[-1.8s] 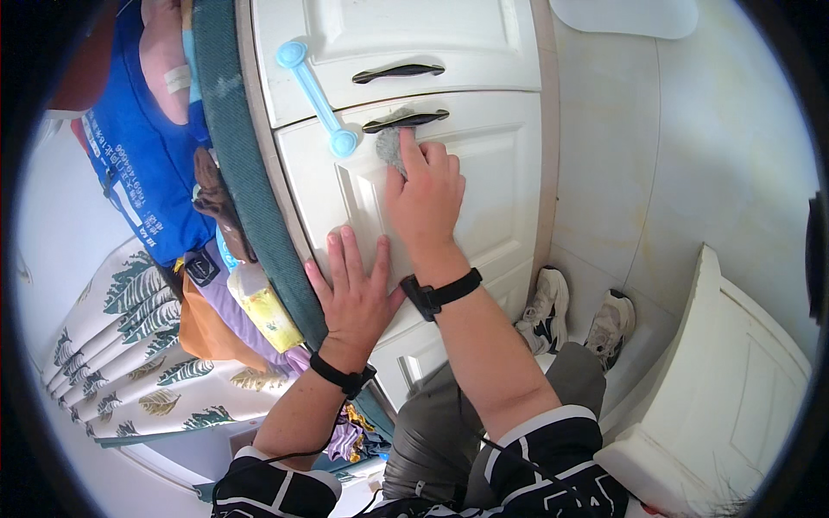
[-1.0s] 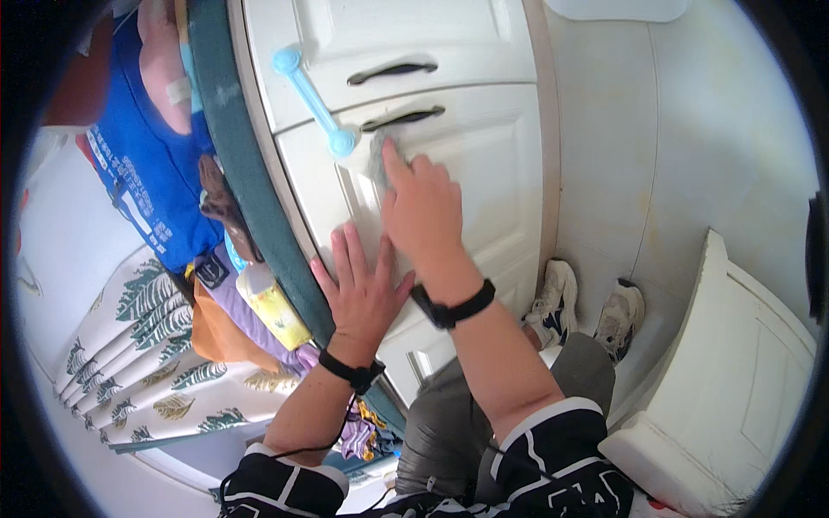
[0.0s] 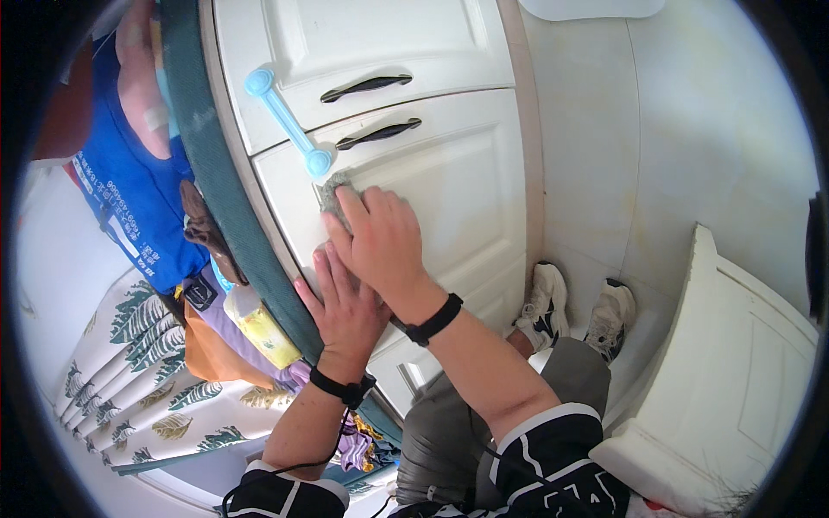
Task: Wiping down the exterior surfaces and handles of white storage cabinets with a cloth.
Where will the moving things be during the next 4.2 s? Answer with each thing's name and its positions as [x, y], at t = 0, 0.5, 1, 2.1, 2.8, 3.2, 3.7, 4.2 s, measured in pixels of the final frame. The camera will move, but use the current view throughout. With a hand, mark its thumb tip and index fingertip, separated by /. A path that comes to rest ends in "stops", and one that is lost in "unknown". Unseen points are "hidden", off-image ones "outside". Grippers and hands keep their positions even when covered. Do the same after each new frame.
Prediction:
gray cleaning cloth: [335, 196] [478, 128] [500, 133] [336, 184] [346, 124] [357, 131] [369, 140] [380, 148]
left hand: [386, 286]/[363, 247] [391, 286]/[366, 250] [391, 287]/[369, 252] [385, 294]/[362, 250] [385, 278]/[344, 222] unknown
right hand: [335, 216]/[345, 190] [475, 124]/[482, 131] [495, 127]/[505, 131] [335, 192]/[350, 185] [343, 125]/[351, 113] [381, 114]/[394, 110] [343, 136]/[348, 127] [372, 114]/[377, 110]

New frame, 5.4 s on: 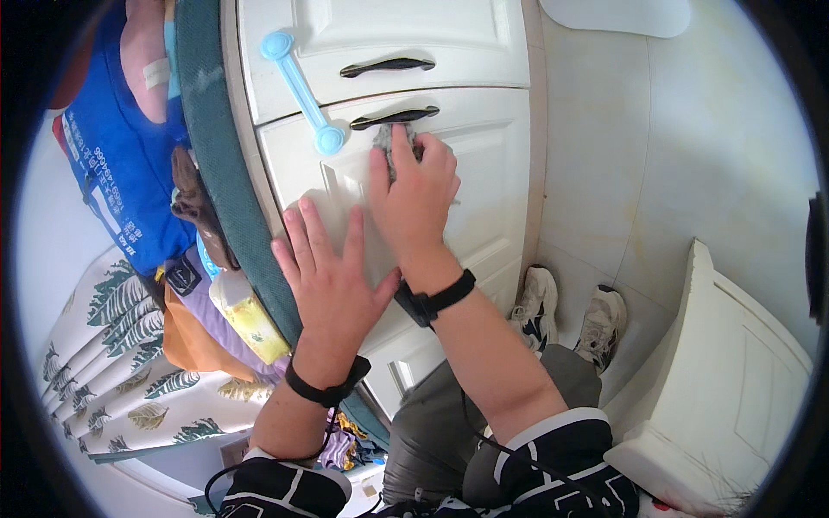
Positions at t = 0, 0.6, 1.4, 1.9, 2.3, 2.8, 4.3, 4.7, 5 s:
gray cleaning cloth: [392, 145] [382, 134] [347, 109] [302, 77] [306, 59] hidden outside [320, 22] [328, 111]
left hand: [388, 268]/[356, 206] [388, 262]/[359, 201] [386, 272]/[356, 212] [401, 298]/[385, 236] [409, 287]/[403, 232] [433, 307]/[435, 266] [325, 165]/[287, 186] [287, 155]/[245, 202] [285, 153]/[243, 199]
right hand: [384, 154]/[398, 127] [386, 161]/[382, 126] [354, 136]/[351, 104] [308, 87]/[319, 56] [304, 85]/[315, 74] [327, 82]/[359, 88] outside [298, 37]/[315, 15] [309, 116]/[316, 92]

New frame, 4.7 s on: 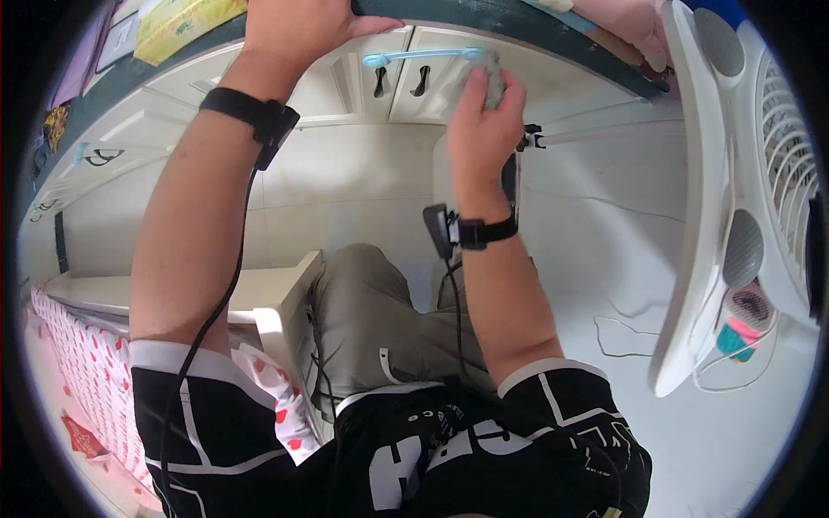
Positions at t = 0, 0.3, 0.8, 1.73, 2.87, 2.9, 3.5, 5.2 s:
gray cleaning cloth: [481, 82] [408, 47] [428, 58] [395, 64] [422, 67] [423, 67] [430, 73] [379, 140]
left hand: [382, 20]/outside [385, 18]/outside [379, 22]/outside [356, 25]/outside [383, 20]/outside stops
right hand: [479, 70]/[492, 70] [410, 35]/[429, 35] [431, 41]/[444, 41] [397, 50]/[410, 50] [419, 61]/[438, 60] [418, 63]/[437, 62] [426, 63]/[447, 63] [378, 128]/[392, 124]

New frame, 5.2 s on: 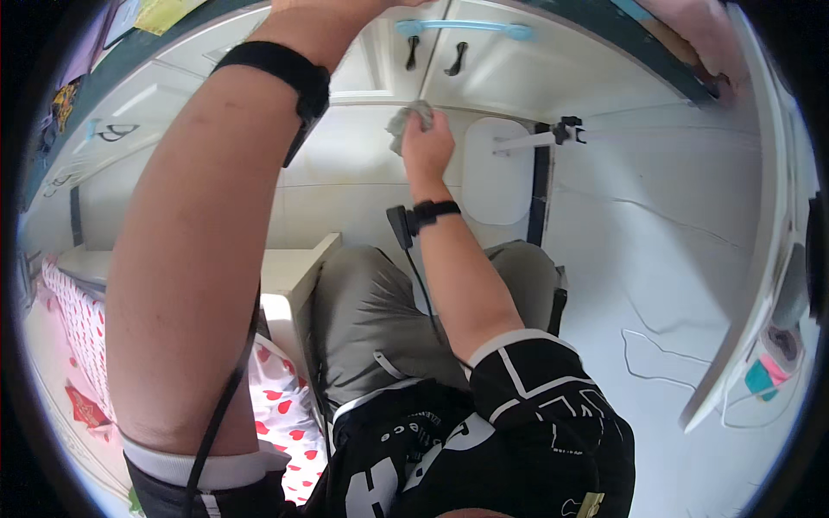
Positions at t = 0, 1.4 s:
gray cleaning cloth: [409, 123] [568, 96]
right hand: [410, 111]/[424, 108] [578, 83]/[590, 86]

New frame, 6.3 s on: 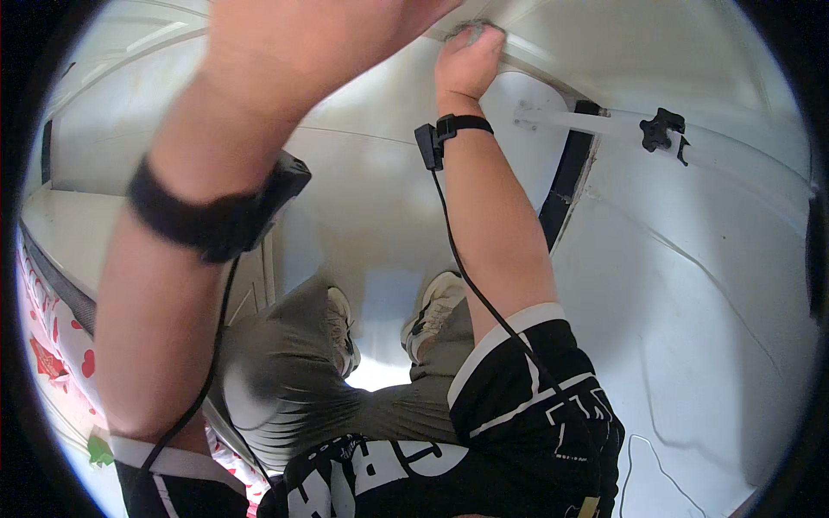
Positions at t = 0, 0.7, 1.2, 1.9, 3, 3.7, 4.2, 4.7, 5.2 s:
gray cleaning cloth: [471, 31] [452, 22] [403, 15] [583, 89] [469, 43] [622, 48] [594, 34] [570, 48] [575, 49]
right hand: [461, 24]/[481, 22] [447, 13]/[438, 9] [421, 15]/[433, 19] [587, 69]/[587, 45] [479, 64]/[494, 50] [584, 25]/[635, 31] [640, 39]/[642, 52] [620, 63]/[606, 61] [640, 66]/[628, 68]

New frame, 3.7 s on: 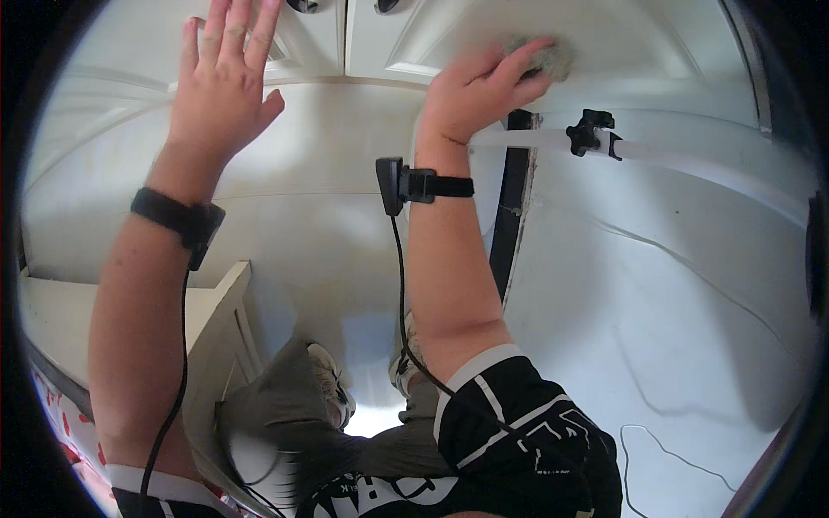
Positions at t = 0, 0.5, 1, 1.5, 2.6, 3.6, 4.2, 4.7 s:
gray cleaning cloth: [541, 58] [512, 49] [493, 67] [497, 67] [519, 12] [468, 29] [524, 27] [487, 35]
left hand: [278, 72]/outside [406, 1]/outside [381, 1]/outside outside outside outside outside outside
right hand: [499, 44]/[554, 37] [559, 44]/[564, 55] [545, 70]/[531, 71] [566, 69]/[554, 73] outside/[596, 13] outside/[539, 3] [586, 17]/[585, 29] [509, 21]/[524, 30]

